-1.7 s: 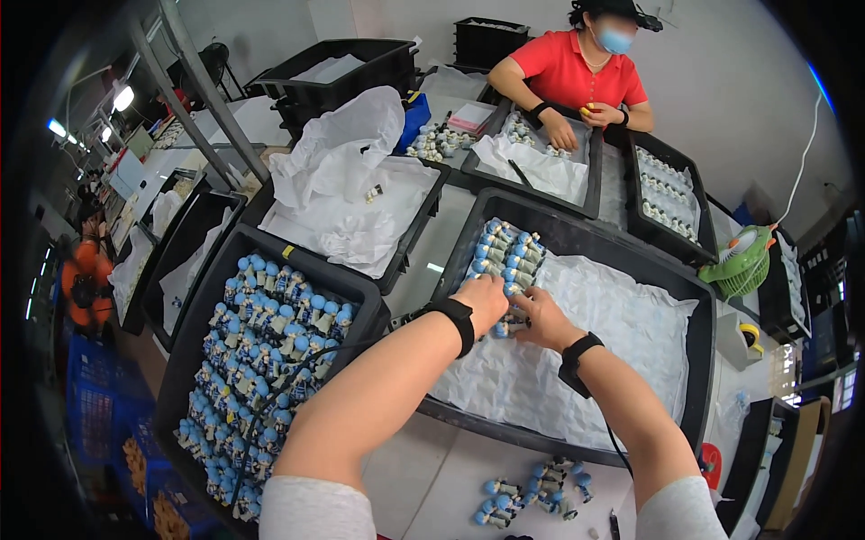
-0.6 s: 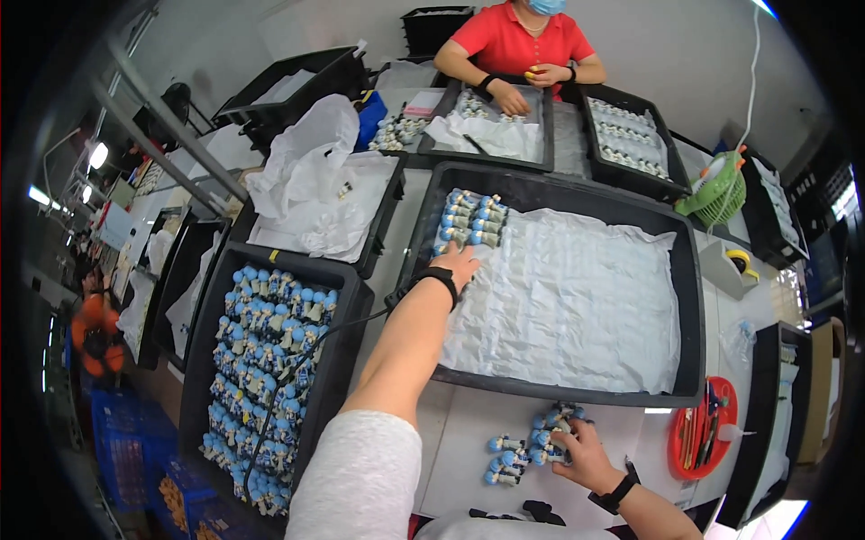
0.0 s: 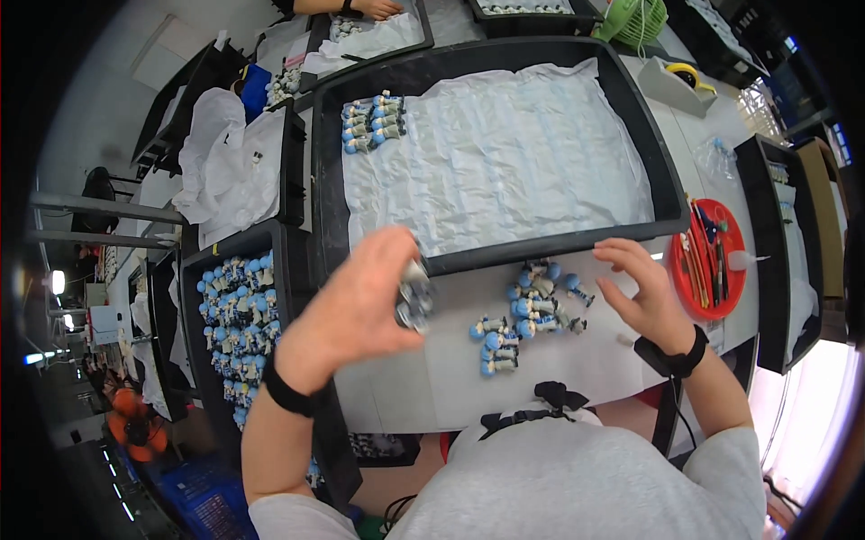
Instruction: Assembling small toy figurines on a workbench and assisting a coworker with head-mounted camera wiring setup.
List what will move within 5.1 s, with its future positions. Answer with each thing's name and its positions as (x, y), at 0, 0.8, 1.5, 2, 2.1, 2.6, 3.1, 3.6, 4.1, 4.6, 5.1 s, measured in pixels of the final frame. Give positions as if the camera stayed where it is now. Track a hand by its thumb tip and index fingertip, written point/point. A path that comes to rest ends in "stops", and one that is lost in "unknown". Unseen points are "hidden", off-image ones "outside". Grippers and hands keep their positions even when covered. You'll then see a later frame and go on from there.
bunch of blue-haired figurines: (414, 294) (540, 347) hidden hidden hidden hidden hidden hidden hidden hidden hidden
bunch of blue-haired figurines: (387, 119) (387, 119) (387, 119) (387, 119) (387, 119) (380, 125) (377, 127) (379, 123) (456, 118) (617, 251) (581, 334)
left hand: (412, 322)/(412, 263) (542, 356)/(554, 319) (339, 76)/(342, 73) (326, 66)/(334, 65) (318, 72)/(319, 71) (362, 173)/(366, 125) (361, 163)/(368, 120) (371, 146)/(375, 129) (359, 143)/(365, 119) (371, 156)/(366, 119) (351, 143)/(369, 119)
right hand: (603, 285)/(599, 258) (528, 195)/(510, 177) (387, 77)/(386, 79) (408, 42)/(400, 48) (384, 47)/(377, 54) (391, 150)/(377, 113) (392, 150)/(373, 121) (392, 146)/(380, 126) (465, 126)/(465, 117) (636, 277)/(634, 253) (579, 367)/(586, 339)

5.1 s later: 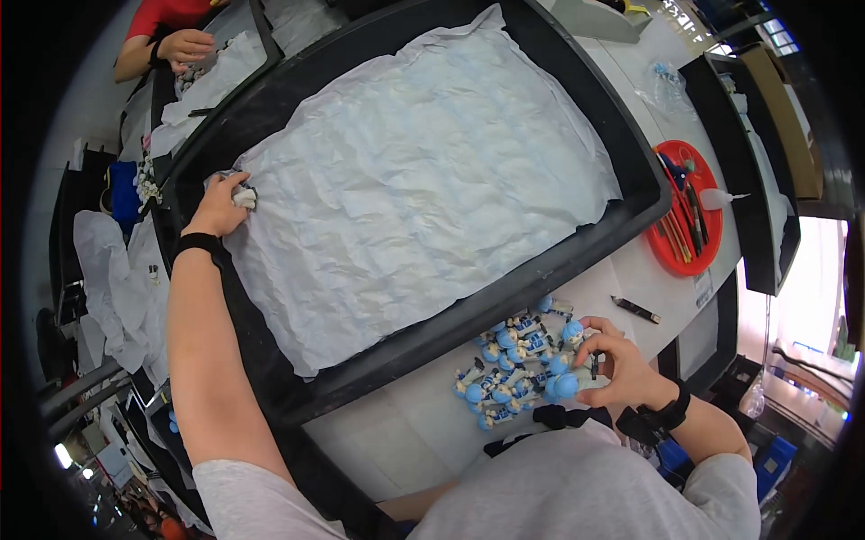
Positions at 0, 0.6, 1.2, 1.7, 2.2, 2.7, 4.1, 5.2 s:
bunch of blue-haired figurines: (574, 364) (580, 352) (595, 342) hidden hidden hidden hidden hidden
bunch of blue-haired figurines: (238, 193) (275, 351) (468, 397) hidden hidden hidden hidden hidden
white paper liner sheet: (412, 189) (412, 189) (412, 189) (396, 169) (397, 166) outside (745, 197) (763, 181)
left hand: (239, 212)/(248, 173) (307, 379)/(276, 296) (479, 423)/(477, 389) (444, 437)/(429, 421) (369, 451)/(354, 435) (437, 450)/(427, 430) (619, 384)/(611, 369) (584, 439)/(574, 430)
right hand: (581, 399)/(581, 365) (586, 380)/(586, 358) (590, 362)/(583, 341) (390, 181)/(421, 139) (404, 128)/(411, 121) outside (736, 241)/(741, 198) (757, 165)/(757, 153)

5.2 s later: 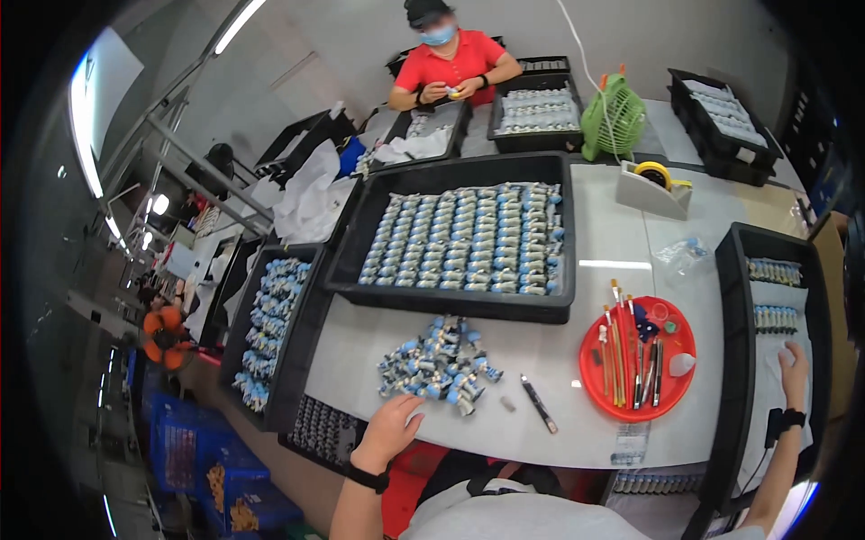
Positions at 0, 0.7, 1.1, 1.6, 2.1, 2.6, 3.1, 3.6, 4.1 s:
blue-haired toy figurine: hidden hidden hidden hidden (397, 387) (402, 381) (415, 405) (421, 397) (422, 401)
left hand: (419, 418)/(419, 402) (394, 387)/(381, 359) (382, 387)/(379, 363) (382, 388)/(379, 364) (364, 395)/(362, 376) (392, 400)/(387, 393) (399, 415)/(397, 396) (403, 394)/(410, 381) (406, 396)/(414, 384)
right hand: (780, 362)/(787, 349) (541, 494)/(535, 500) (471, 504)/(473, 504) (491, 452)/(489, 451) (547, 463)/(544, 458) (444, 465)/(445, 456) (417, 415)/(426, 393) (414, 419)/(421, 402) (418, 421)/(428, 404)

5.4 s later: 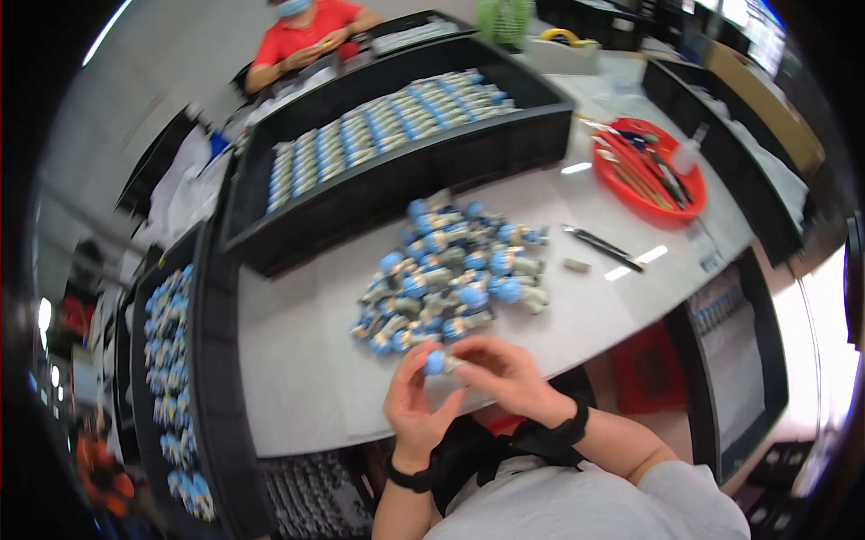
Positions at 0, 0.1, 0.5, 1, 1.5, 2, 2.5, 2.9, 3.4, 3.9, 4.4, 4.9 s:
blue-haired toy figurine: (441, 363) (431, 375) (697, 303) (699, 368) hidden hidden hidden hidden hidden hidden hidden hidden
blue-haired toy figurine: hidden hidden hidden hidden hidden (410, 355) (428, 363) (429, 361) (431, 359) (441, 360) (438, 364) (477, 359)
left hand: (461, 393)/(424, 355) (453, 398)/(420, 362) (422, 389)/(415, 359) (429, 385)/(426, 364) (439, 376)/(432, 359) (427, 375)/(409, 356) (403, 366)/(396, 346) (402, 361)/(405, 339) (416, 367)/(406, 344) (431, 365)/(426, 341) (429, 368)/(425, 346) (412, 379)/(396, 351)
right hand: (461, 379)/(452, 351) (453, 381)/(444, 360) (704, 315)/(706, 300) (707, 372)/(709, 367) (719, 353)/(721, 342) (539, 369)/(532, 355) (452, 367)/(446, 356) (450, 386)/(443, 355) (456, 381)/(450, 333) (460, 389)/(460, 329) (455, 388)/(452, 340) (495, 364)/(485, 337)

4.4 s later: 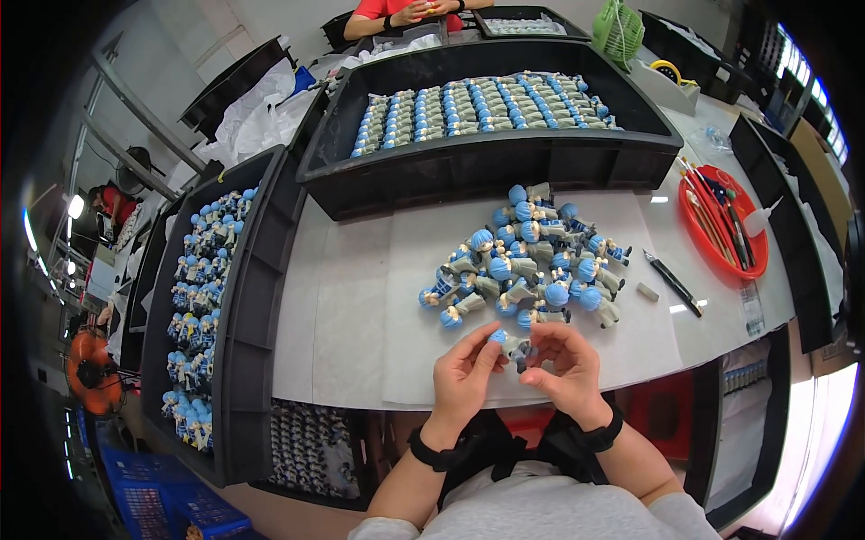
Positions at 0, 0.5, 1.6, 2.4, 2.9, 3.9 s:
blue-haired toy figurine: (511, 347) (569, 352) (713, 435) hidden hidden hidden
blue-haired toy figurine: (462, 310) (462, 310) (462, 310) (499, 354) (498, 343) (507, 344)
left hand: (500, 349)/(500, 325) (482, 354)/(473, 323) (425, 344)/(420, 324) (487, 369)/(480, 338) (476, 331)/(485, 313) (489, 345)/(491, 319)
right hand: (523, 374)/(534, 327) (567, 363)/(569, 334) (716, 432)/(721, 424) (562, 362)/(554, 345) (533, 344)/(517, 335) (522, 373)/(531, 328)

